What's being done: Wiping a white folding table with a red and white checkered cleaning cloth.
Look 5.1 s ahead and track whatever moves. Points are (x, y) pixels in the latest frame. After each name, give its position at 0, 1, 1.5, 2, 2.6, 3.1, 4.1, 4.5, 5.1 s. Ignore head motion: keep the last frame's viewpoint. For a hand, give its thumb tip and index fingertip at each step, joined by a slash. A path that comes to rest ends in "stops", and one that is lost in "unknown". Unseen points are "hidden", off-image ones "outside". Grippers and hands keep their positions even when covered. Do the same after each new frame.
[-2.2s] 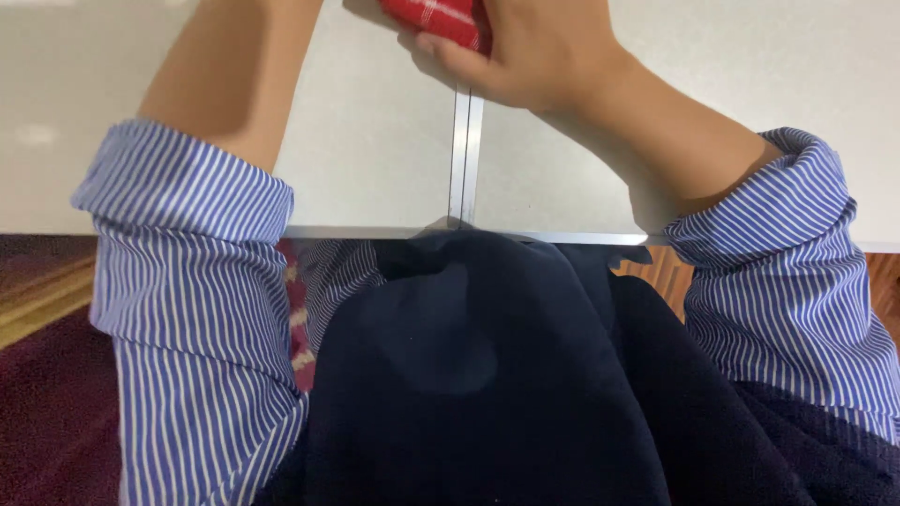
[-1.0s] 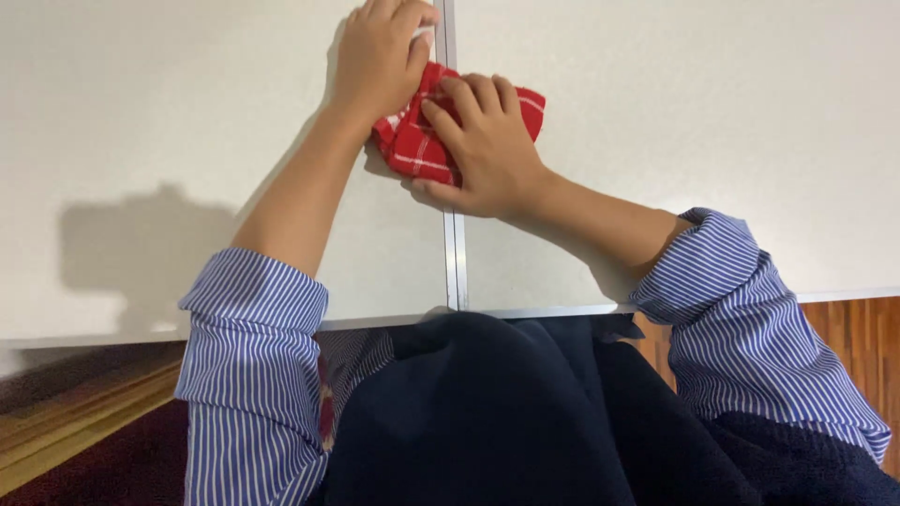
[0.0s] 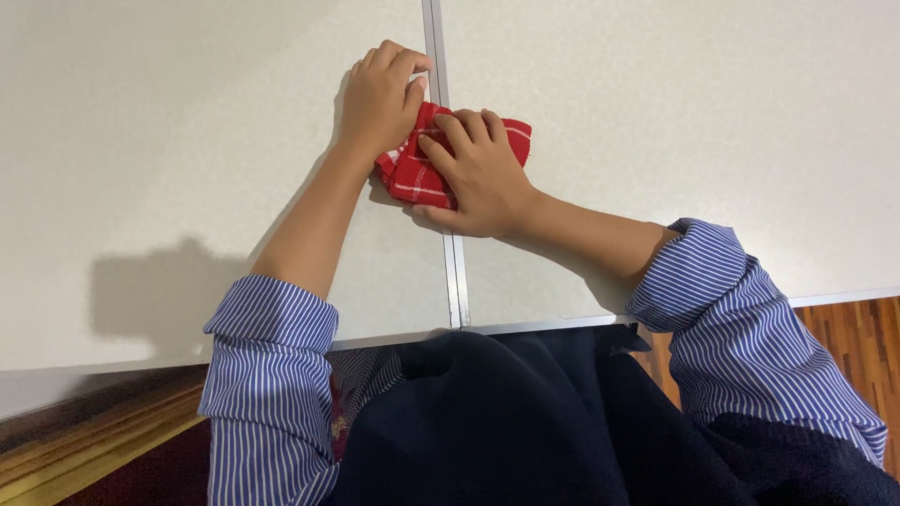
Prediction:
left hand: (419, 81)/(425, 69) (422, 68)/(428, 55) (423, 37)/(429, 22) (419, 65)/(425, 55) (420, 69)/(427, 60) (419, 70)/(426, 61) (419, 69)/(426, 59) (419, 71)/(426, 62) (419, 77)/(423, 66)
right hand: (415, 212)/(424, 141) (420, 203)/(429, 132) (419, 181)/(431, 103) (419, 199)/(428, 127) (416, 202)/(425, 132) stops

